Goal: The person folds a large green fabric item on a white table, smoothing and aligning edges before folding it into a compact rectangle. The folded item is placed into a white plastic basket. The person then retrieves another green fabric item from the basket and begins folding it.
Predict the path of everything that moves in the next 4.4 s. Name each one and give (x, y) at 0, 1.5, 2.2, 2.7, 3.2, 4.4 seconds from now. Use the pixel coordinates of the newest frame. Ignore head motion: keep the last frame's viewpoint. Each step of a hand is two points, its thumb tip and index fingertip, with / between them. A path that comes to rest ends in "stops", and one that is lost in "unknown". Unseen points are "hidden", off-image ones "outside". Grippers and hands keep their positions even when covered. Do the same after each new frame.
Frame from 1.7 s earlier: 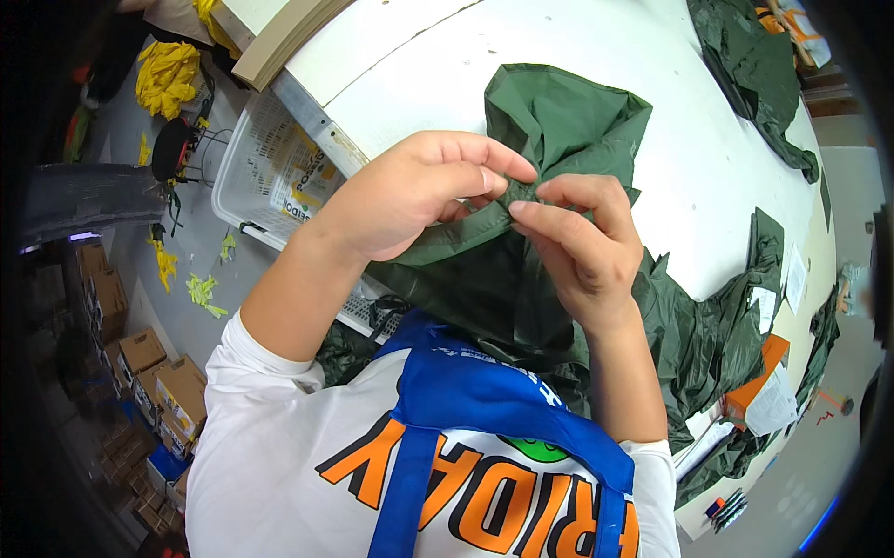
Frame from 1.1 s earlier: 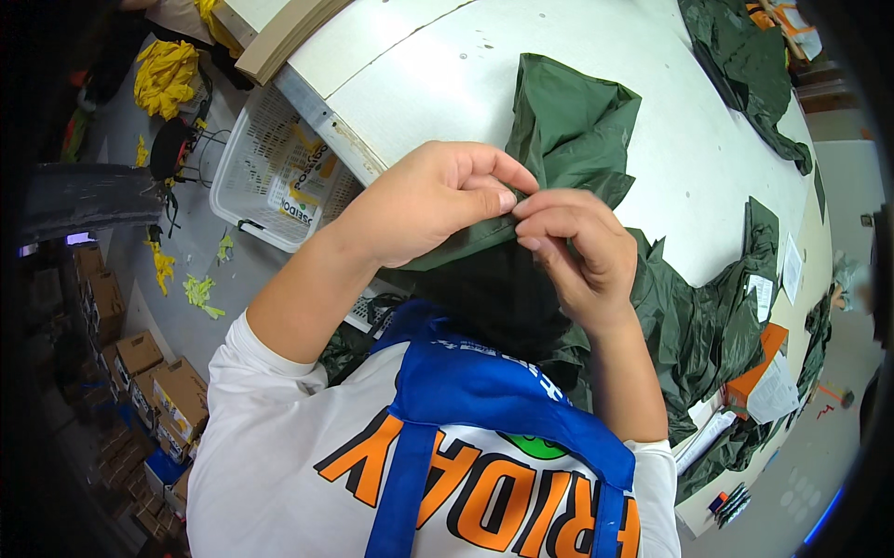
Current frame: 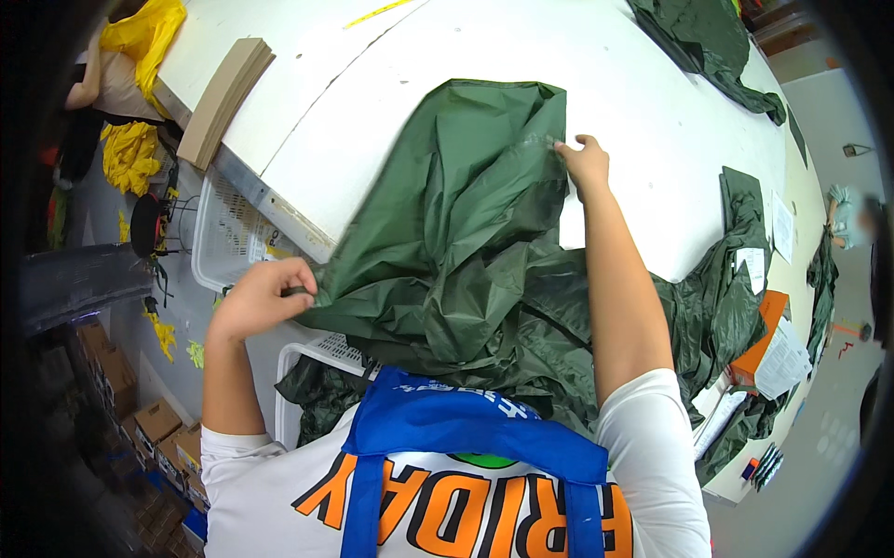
dark green raincoat: (524, 279) (555, 330) (589, 315) outside (716, 413) (563, 220)
left hand: (304, 294)/(307, 289) (279, 101)/(287, 104) (259, 4)/outside unknown
right hand: (545, 149)/(573, 146) (617, 449)/(608, 451) (611, 436)/(603, 422) unknown

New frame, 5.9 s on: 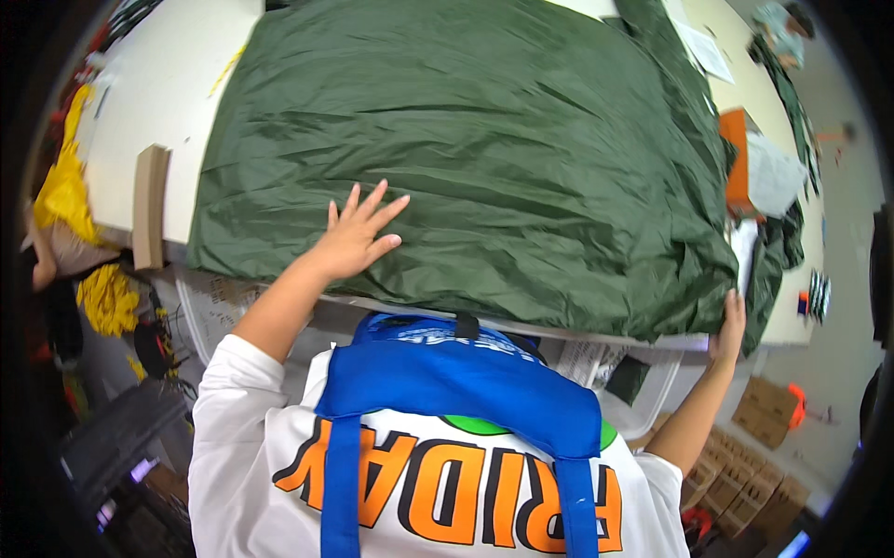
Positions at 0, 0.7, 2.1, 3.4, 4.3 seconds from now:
dark green raincoat: (468, 160) (505, 168) (517, 206) (544, 189) (434, 192)
right hand: (734, 294)/(727, 282) (681, 350)/(676, 326) (559, 456)/(554, 450) (693, 259)/(690, 256) (530, 195)/(503, 182)

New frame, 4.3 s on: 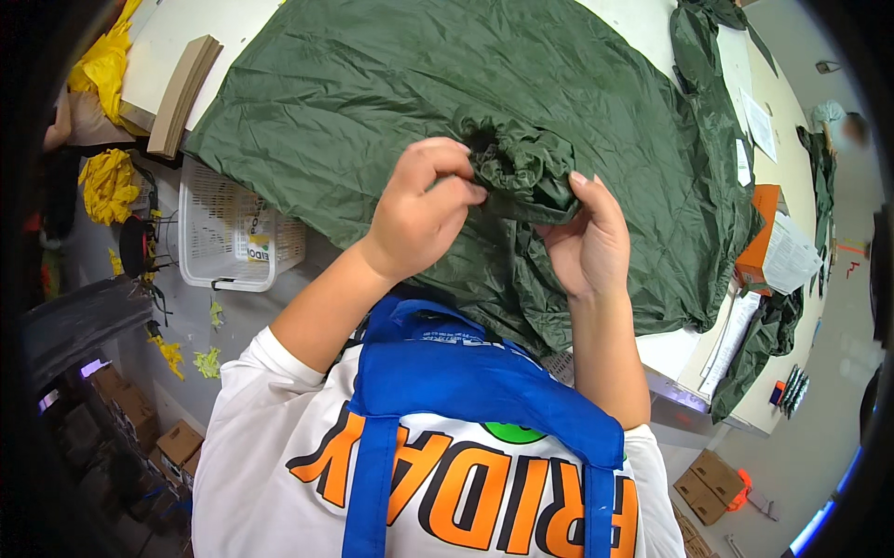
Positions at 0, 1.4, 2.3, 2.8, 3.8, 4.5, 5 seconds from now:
dark green raincoat: (489, 139) (501, 154) (478, 155) (469, 156) (452, 157) (456, 161) (461, 170)
left hand: (461, 194)/(475, 187) (478, 242)/(504, 234) (313, 137)/(309, 130) (330, 185)/(328, 181) (300, 178)/(308, 170) (239, 162)/(231, 165) (205, 173)/(207, 165)
right hand: (581, 172)/(557, 154) (548, 226)/(559, 201) (544, 274)/(574, 248) (587, 262)/(613, 249) (602, 259)/(629, 252) (591, 356)/(602, 331) (609, 369)/(607, 354)

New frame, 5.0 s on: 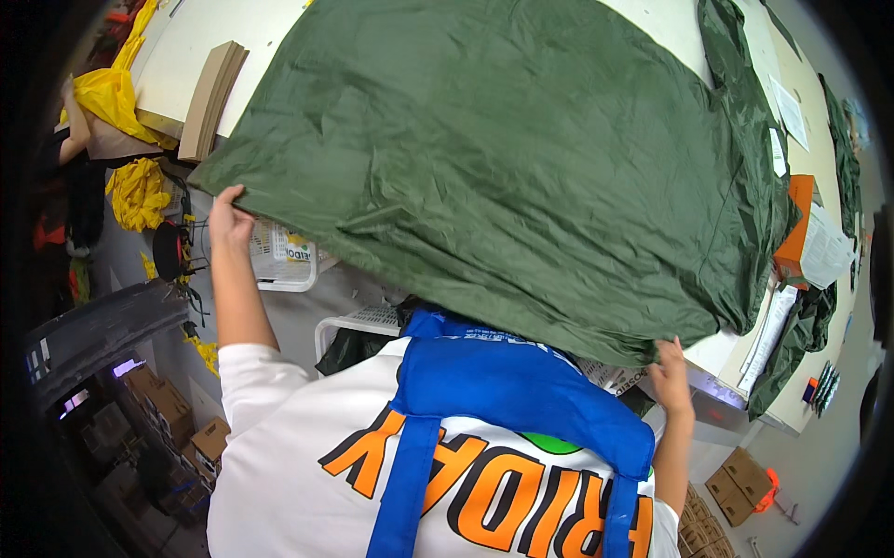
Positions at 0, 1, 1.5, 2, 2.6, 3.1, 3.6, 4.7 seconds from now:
dark green raincoat: (510, 167) (561, 149) (579, 161) (602, 167) (610, 173) (639, 153) (604, 150) (576, 133)
left hand: (241, 179)/(242, 170) (609, 255)/(620, 257) (572, 270)/(593, 263) (582, 217)/(602, 177) (686, 191)/(694, 164) (696, 191)/(704, 159) (660, 208)/(668, 193) (637, 138)/(615, 98)
right hand: (656, 365)/(654, 350) (719, 271)/(718, 282) (713, 264)/(711, 277) (698, 293)/(695, 297) (753, 133)/(765, 150) (782, 106)/(776, 94) (694, 239)/(715, 205) (685, 143)/(684, 113)

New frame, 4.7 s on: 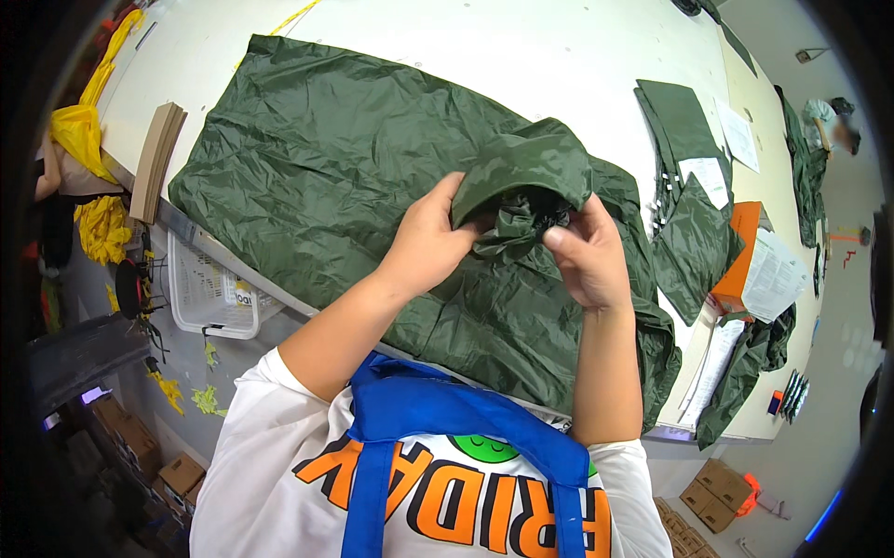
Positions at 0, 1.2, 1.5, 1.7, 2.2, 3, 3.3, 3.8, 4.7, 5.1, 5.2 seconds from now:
dark green raincoat: (426, 223) (421, 210) (429, 210) (430, 208) (364, 260) (451, 304) (434, 291) (414, 288) (345, 261) (369, 270) (369, 277)
left hand: (496, 218)/(480, 173) (371, 77)/(366, 79) (388, 78)/(389, 62) (381, 78)/(393, 67) (266, 251)/(265, 249) (326, 264)/(317, 224) (327, 264)/(318, 224) (335, 268)/(326, 228) (283, 252)/(247, 235) (201, 216)/(203, 206) (176, 195)/(178, 174)
right hand: (550, 220)/(557, 181) (594, 197)/(606, 174) (612, 202)/(614, 174) (625, 209)/(622, 189) (564, 399)/(564, 386) (667, 352)/(667, 343) (657, 317)/(667, 299) (452, 273)/(486, 239) (424, 286)/(461, 250) (395, 354)/(447, 301) (397, 349)/(444, 302)

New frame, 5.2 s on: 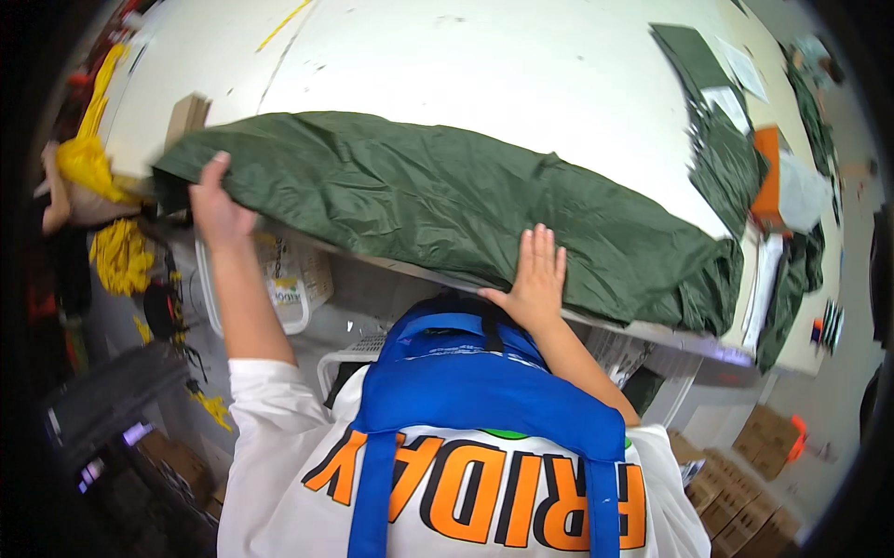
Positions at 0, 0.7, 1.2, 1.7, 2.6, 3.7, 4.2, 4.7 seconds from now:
dark green raincoat: (461, 209) (669, 254) (650, 256) (646, 252) (645, 250) (679, 258) (679, 256) (659, 246)
left hand: (227, 154)/(225, 136) (635, 321)/(677, 309) (521, 289)/(556, 252) (507, 290)/(550, 264) (599, 149)/(585, 142) (729, 233)/(728, 221) (730, 228)/(731, 218) (548, 260)/(567, 190)
right hand: (485, 294)/(530, 233) (489, 279)/(498, 248) (514, 317)/(516, 287) (738, 310)/(732, 311) (711, 318)/(705, 311) (707, 320)/(701, 305) (721, 280)/(712, 286) (724, 255)/(719, 267)

